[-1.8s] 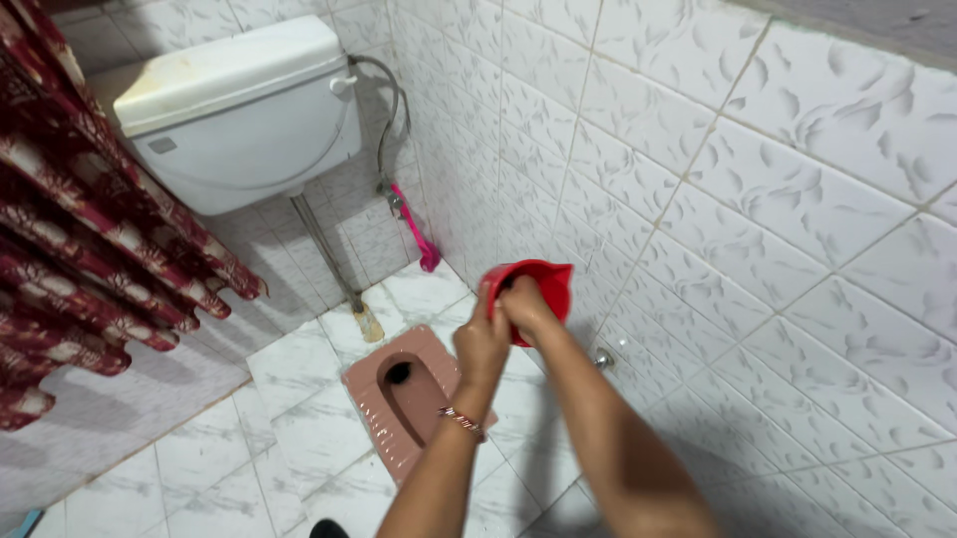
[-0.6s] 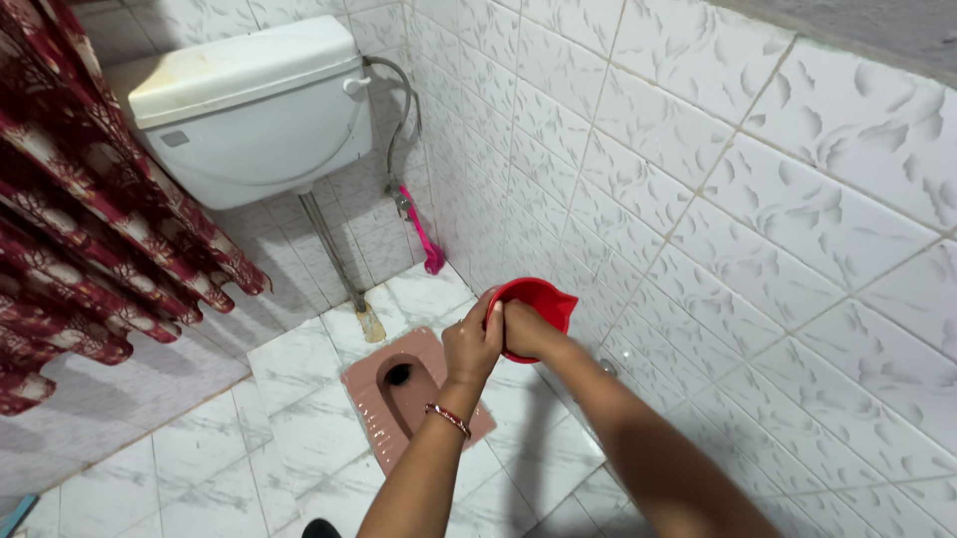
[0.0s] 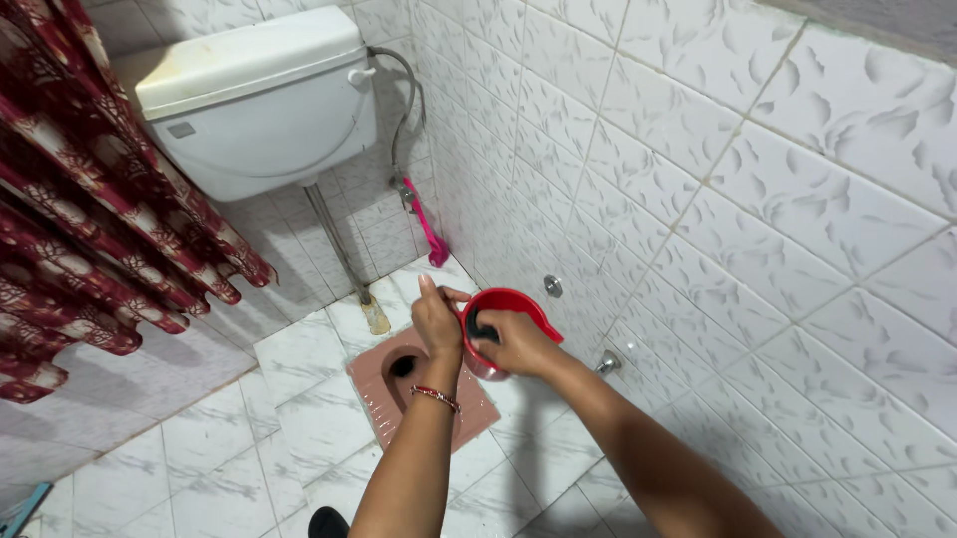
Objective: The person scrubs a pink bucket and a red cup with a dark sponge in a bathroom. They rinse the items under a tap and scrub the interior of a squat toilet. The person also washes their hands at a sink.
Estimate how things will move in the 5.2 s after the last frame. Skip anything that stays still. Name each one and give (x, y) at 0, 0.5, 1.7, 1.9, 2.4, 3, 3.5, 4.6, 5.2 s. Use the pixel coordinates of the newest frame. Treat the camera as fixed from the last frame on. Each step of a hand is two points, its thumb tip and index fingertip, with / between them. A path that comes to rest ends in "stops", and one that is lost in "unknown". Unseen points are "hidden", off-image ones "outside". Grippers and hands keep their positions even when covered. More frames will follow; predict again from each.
red plastic cup: (505, 329) (512, 318) (507, 301) (522, 295) (531, 291) (526, 312) (534, 323) (527, 321) (529, 351)
dark sponge: (481, 327) (502, 260) (580, 264) (519, 279) (510, 291) (500, 306) (508, 311) (497, 332) (556, 285)
left hand: (427, 277)/(467, 298) (452, 271)/(481, 280) (480, 302)/(479, 305) (499, 299)/(495, 295) (487, 305)/(487, 280) (494, 315)/(494, 290) (502, 325)/(500, 300) (452, 279)/(487, 307) (520, 306)/(523, 278)
right hand: (481, 331)/(482, 318) (499, 288)/(495, 274) (563, 253)/(580, 252) (536, 288)/(539, 278) (510, 306)/(504, 292) (507, 340)/(501, 342) (504, 329)/(510, 323) (488, 361)/(476, 326) (538, 295)/(539, 300)

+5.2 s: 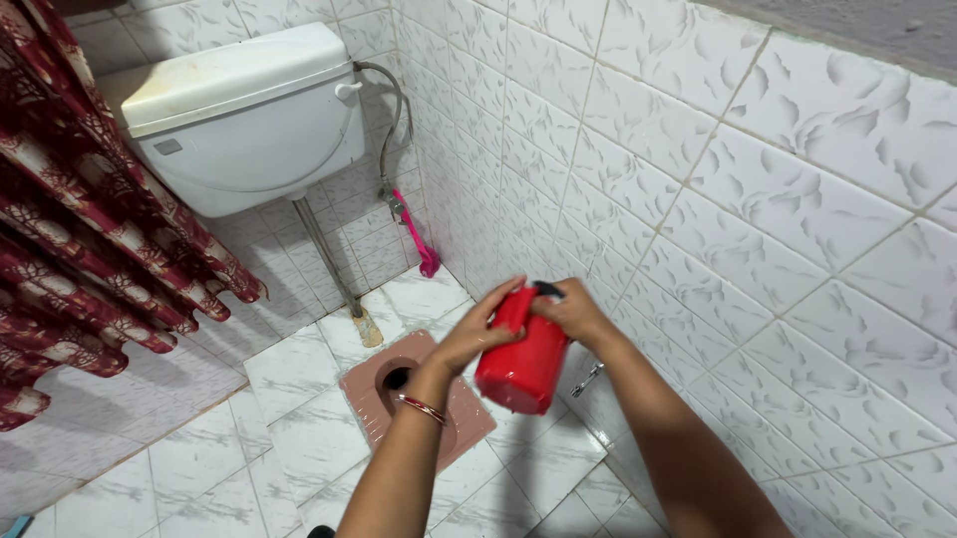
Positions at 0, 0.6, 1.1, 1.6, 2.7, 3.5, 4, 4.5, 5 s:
red plastic cup: (523, 356) (503, 357) (493, 334) (491, 334) (462, 298) (492, 306) (483, 300) (489, 305) (488, 305)
dark sponge: (547, 290) (496, 332) (516, 296) (519, 319) (519, 339) (551, 298) (549, 284) (568, 270) (548, 289)
left hand: (513, 311)/(515, 284) (451, 297)/(463, 322) (439, 285)/(456, 311) (475, 279)/(477, 305) (464, 263)/(462, 295) (524, 309)/(504, 316) (529, 313)/(516, 327) (532, 317)/(521, 329) (533, 320)/(534, 328)
right hand: (530, 300)/(531, 306) (493, 327)/(498, 306) (505, 300)/(508, 299) (496, 277)/(508, 288) (527, 273)/(523, 295) (531, 276)/(530, 275) (538, 259)/(549, 262) (562, 255)/(573, 236) (540, 290)/(543, 269)

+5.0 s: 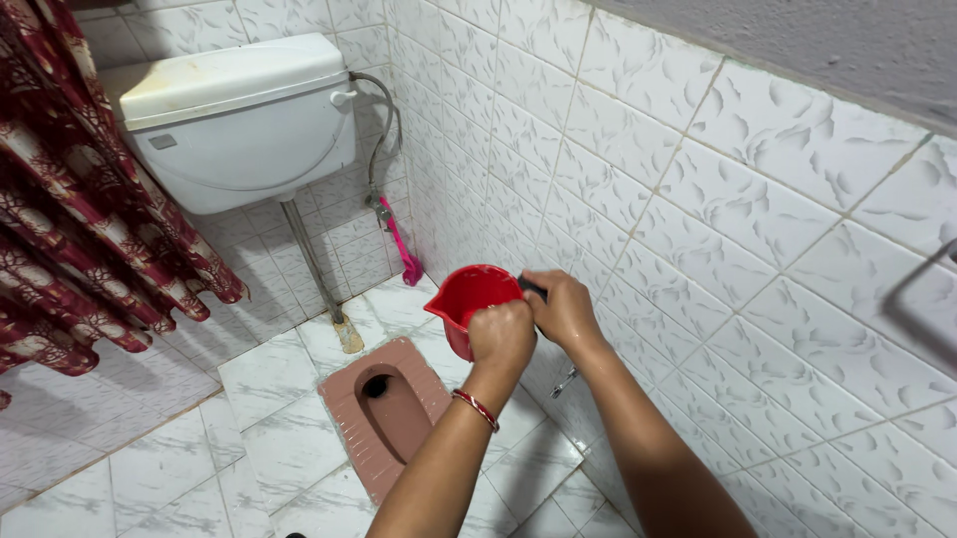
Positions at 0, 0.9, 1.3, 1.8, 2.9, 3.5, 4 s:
dark sponge: (532, 287) (523, 289) (532, 286) (519, 289) (554, 279) (539, 304) (543, 295)
left hand: (519, 318)/(520, 325) (522, 320)/(520, 326) (525, 319)/(524, 326) (518, 317)/(515, 325) (508, 318)/(504, 309) (519, 319)/(513, 326) (523, 329)/(522, 329)
right hand: (525, 288)/(528, 268) (525, 281)/(526, 271) (528, 286)/(527, 276) (520, 287)/(520, 277) (552, 268)/(555, 251) (529, 290)/(535, 278) (536, 286)/(550, 276)

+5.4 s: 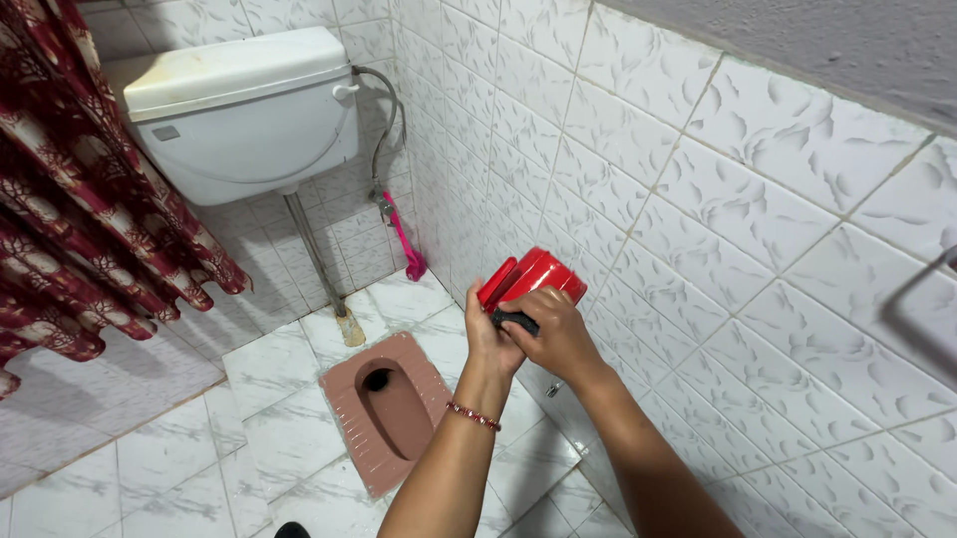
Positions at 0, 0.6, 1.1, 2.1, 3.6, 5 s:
red plastic cup: (535, 284) (527, 299) (529, 304) (514, 290) (520, 313) (513, 325)
dark sponge: (516, 320) (540, 292) (551, 273) (532, 301) (551, 265) (547, 276)
left hand: (475, 286)/(515, 276) (508, 296)/(526, 279) (511, 295)/(530, 283) (528, 324)/(526, 300) (534, 305)/(533, 302) (539, 332)/(547, 324)
right hand: (508, 324)/(509, 307) (538, 303)/(534, 289) (545, 280)/(544, 269) (537, 298)/(533, 279) (545, 264)/(550, 251) (555, 271)/(546, 264)

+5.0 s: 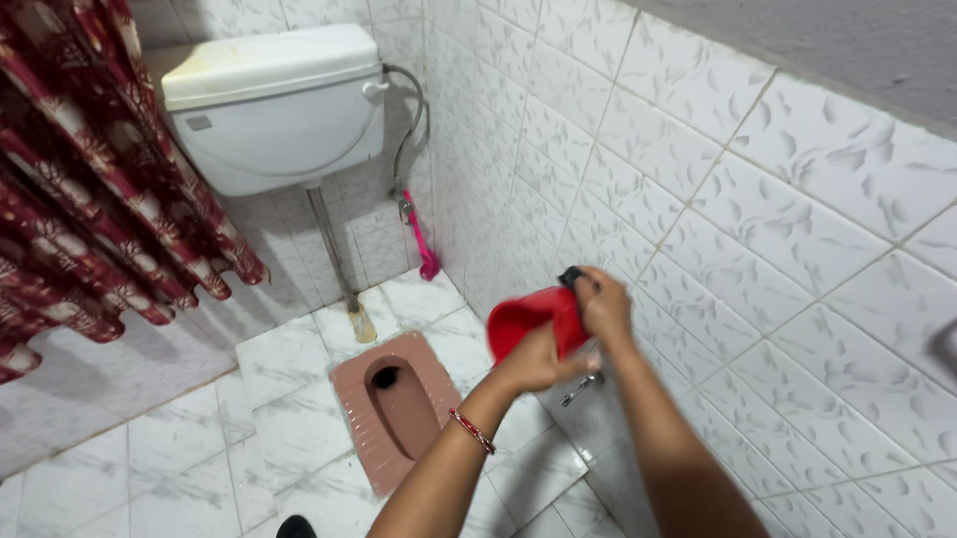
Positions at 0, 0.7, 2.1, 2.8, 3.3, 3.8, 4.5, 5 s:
red plastic cup: (535, 327) (514, 326) (547, 350) (537, 330) (530, 303) (526, 323) (528, 354) (550, 324)
dark sponge: (573, 279) (521, 279) (547, 290) (532, 362) (534, 324) (493, 333) hidden hidden
left hand: (562, 337)/(570, 329) (548, 362)/(553, 341) (525, 285)/(506, 311) (511, 282)/(502, 297) (510, 287)/(508, 301) (497, 273)/(495, 287) (516, 324)/(520, 319) (518, 320)/(521, 312)
right hand: (582, 275)/(573, 268) (523, 278)/(515, 278) (535, 304)/(546, 283) (517, 328)/(524, 333) (522, 296)/(509, 297) (482, 345)/(496, 327) (512, 376)/(516, 380) (520, 355)/(525, 357)

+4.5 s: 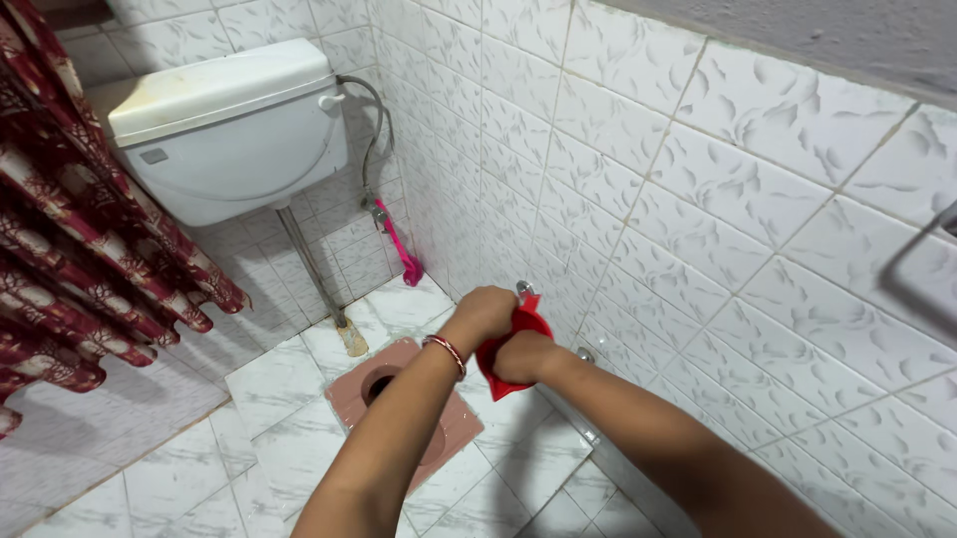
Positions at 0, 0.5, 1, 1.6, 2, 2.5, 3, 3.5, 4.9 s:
red plastic cup: (514, 347) (532, 314) (513, 313) (531, 339) (543, 337) (553, 323) (550, 326) (598, 329) outside
dark sponge: hidden hidden hidden (541, 290) (528, 320) (526, 312) hidden hidden outside
left hand: (499, 318)/(503, 314) (500, 314)/(503, 307) (494, 312)/(481, 294) (507, 341)/(510, 322) (513, 340)/(508, 310) (515, 322)/(516, 294) (532, 317)/(534, 290) (572, 325)/(584, 295) outside
right hand: (502, 371)/(506, 374) (507, 349)/(512, 350) (509, 357)/(506, 352) (543, 293)/(556, 285) (517, 352)/(517, 348) (525, 321)/(530, 324) (526, 325)/(529, 327) (569, 322)/(575, 331) outside

